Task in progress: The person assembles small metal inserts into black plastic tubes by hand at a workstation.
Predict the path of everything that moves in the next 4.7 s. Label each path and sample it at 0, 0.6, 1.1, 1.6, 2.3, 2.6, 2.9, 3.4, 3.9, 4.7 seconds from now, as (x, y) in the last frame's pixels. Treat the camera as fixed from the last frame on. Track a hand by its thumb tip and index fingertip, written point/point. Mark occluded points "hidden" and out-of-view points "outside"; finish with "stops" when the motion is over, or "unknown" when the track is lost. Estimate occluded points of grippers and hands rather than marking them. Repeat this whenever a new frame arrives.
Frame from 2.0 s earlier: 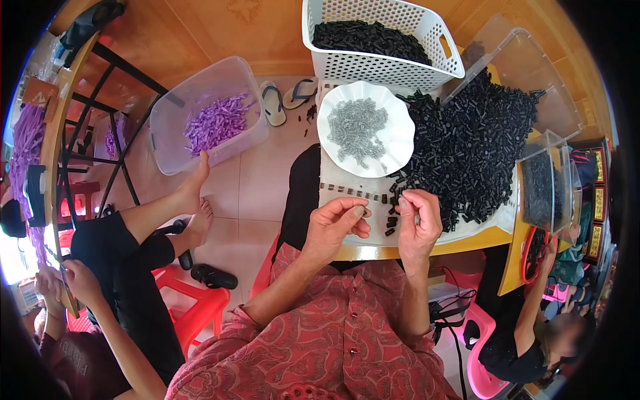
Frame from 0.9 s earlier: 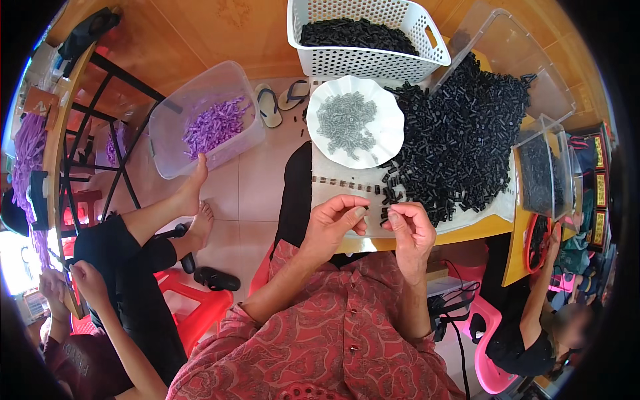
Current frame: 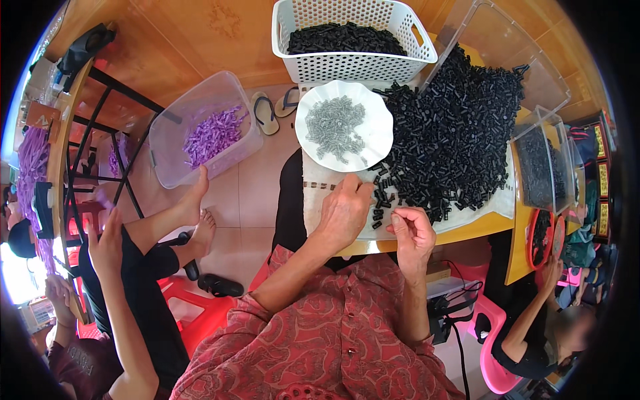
black plastic tube: (367, 194) (366, 198) (365, 202) (367, 204) (366, 202) (366, 202) (366, 205) (366, 206) (366, 206) (334, 181)
left hand: (368, 200)/(371, 185) (363, 205)/(369, 187) (361, 212)/(365, 189) (362, 210)/(365, 190) (360, 210)/(366, 194) (359, 211)/(364, 194) (361, 213)/(366, 197) (361, 214)/(368, 200) (361, 213)/(367, 198) (327, 186)/(334, 171)
right hand: (398, 216)/(397, 212) (386, 212)/(386, 207) (379, 211)/(380, 205) (373, 213)/(377, 207) (373, 212)/(374, 205) (378, 208)/(379, 202) (378, 208)/(378, 203) (377, 209)/(378, 203) (375, 209)/(375, 203) (372, 214)/(374, 208)

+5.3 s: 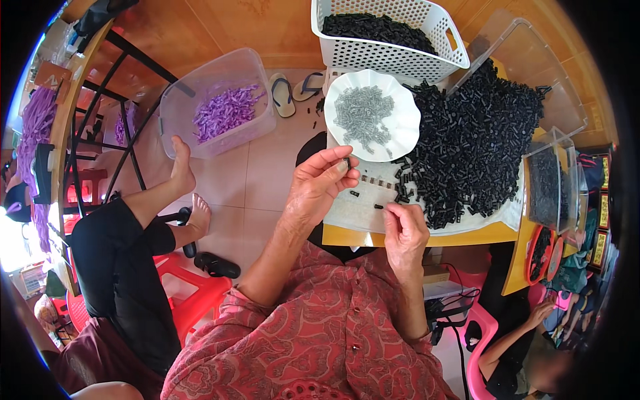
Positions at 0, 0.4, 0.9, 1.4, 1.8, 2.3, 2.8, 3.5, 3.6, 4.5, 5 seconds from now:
black plastic tube: (347, 162) (349, 163) (370, 180) (376, 185) (376, 186) (377, 187) (375, 186) (377, 186) (377, 187) (378, 188) (370, 180)
small black plastic plunger: (379, 207) (386, 204) (395, 201) (389, 199) (388, 200) (387, 201) (383, 199) (388, 195) (390, 195) (388, 194) hidden
left hand: (340, 165)/(349, 149) (340, 165)/(349, 152) (362, 181)/(372, 168) (368, 188)/(377, 174) (368, 188)/(377, 174) (369, 189)/(378, 175) (367, 188)/(375, 174) (368, 188)/(377, 175) (368, 189)/(378, 176) (369, 186)/(383, 178) (360, 177)/(374, 171)
right hand: (391, 213)/(393, 207) (382, 208)/(384, 202) (395, 209)/(399, 198) (393, 207)/(394, 198) (390, 208)/(393, 199) (388, 210)/(392, 201) (386, 209)/(389, 200) (389, 204)/(392, 196) (391, 204)/(394, 196) (391, 204)/(393, 196) (384, 226)/(384, 224)

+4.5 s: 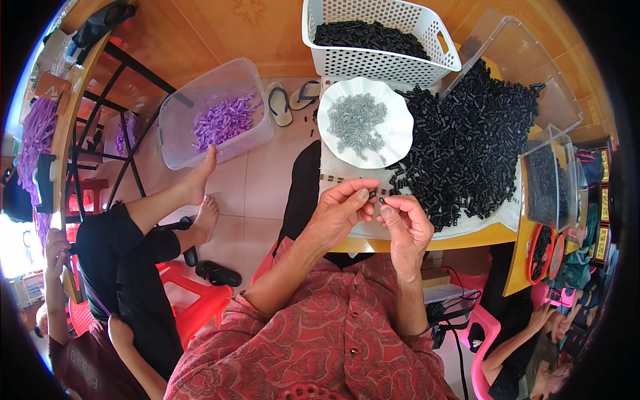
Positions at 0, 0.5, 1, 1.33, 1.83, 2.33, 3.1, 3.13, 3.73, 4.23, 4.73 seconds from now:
black plastic tube: (372, 194) (363, 187) (373, 197) (380, 205) (378, 206) (378, 208) (373, 210) (373, 210) (383, 206) (379, 209) (386, 210)
left hand: (363, 193)/(376, 184) (353, 184)/(368, 177) (364, 195)/(377, 190) (370, 200)/(383, 197) (371, 200)/(382, 201) (371, 200)/(382, 204) (368, 197)/(378, 200) (368, 197)/(377, 199) (378, 223)/(385, 186) (379, 228)/(384, 193) (383, 224)/(391, 195)
right hand: (385, 210)/(387, 202) (380, 231)/(380, 230) (393, 221)/(395, 213) (391, 213)/(391, 207) (388, 213)/(391, 209) (383, 215)/(388, 211) (372, 218)/(385, 201) (372, 218)/(385, 200) (379, 215)/(393, 196) (379, 218)/(391, 200) (383, 221)/(398, 202)

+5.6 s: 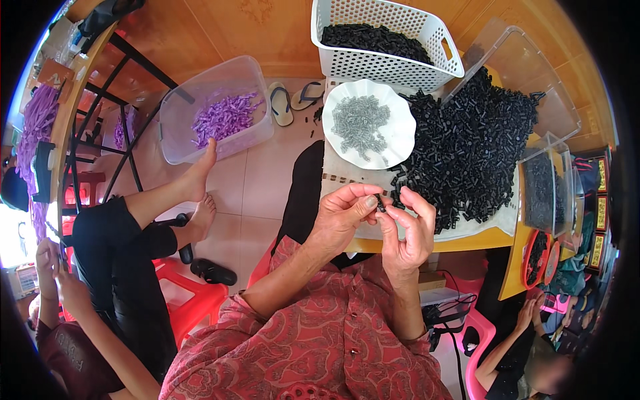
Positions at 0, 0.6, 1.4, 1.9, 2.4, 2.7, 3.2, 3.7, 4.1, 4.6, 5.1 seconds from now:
left hand: (370, 199)/(380, 190) (372, 200)/(379, 190) (380, 224)/(387, 189) (380, 228)/(386, 193) (378, 209)/(385, 184) (364, 168)/(369, 157) (375, 37)/(364, 30) (373, 156)/(375, 149) (374, 198)/(378, 191) (372, 203)/(376, 197) (373, 206)/(379, 199)
right hand: (381, 213)/(394, 210) (377, 214)/(392, 202) (380, 215)/(394, 199) (381, 217)/(394, 205) (382, 214)/(391, 195) (386, 219)/(396, 201) (372, 237)/(376, 228) (398, 232)/(400, 228) (414, 210)/(414, 202) (408, 213)/(410, 204) (401, 211)/(405, 205)

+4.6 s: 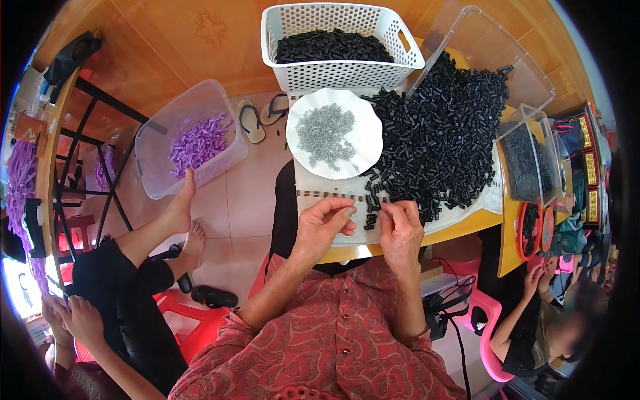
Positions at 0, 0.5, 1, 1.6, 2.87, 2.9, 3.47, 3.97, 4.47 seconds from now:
black plastic tube: hidden (376, 207) (362, 212) (357, 212) hidden hidden hidden hidden hidden
right hand: (387, 213)/(387, 205) (379, 214)/(382, 208) (368, 217)/(373, 210) (362, 217)/(364, 207) (374, 170)/(367, 161) (374, 171)/(365, 159) (376, 167)/(372, 161) (367, 155)/(363, 148) (364, 153)/(362, 150)

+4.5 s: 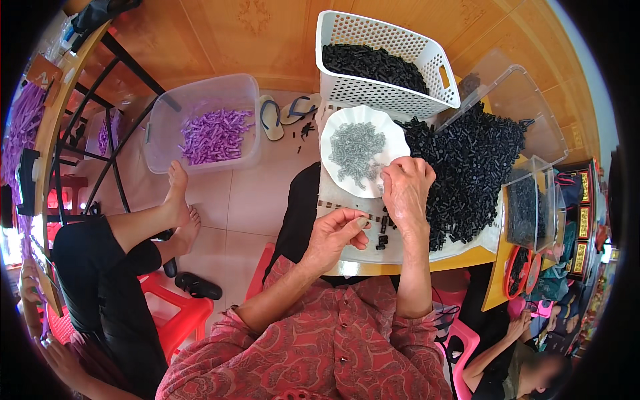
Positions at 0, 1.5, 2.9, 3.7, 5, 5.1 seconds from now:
small black plastic plunger: hidden hidden hidden (395, 232) (373, 236) (373, 236)
right hand: (388, 176)/(388, 173) (373, 227)/(377, 223) (406, 236)/(408, 227) (394, 238)/(400, 236) (375, 241)/(380, 233) (375, 241)/(379, 233)

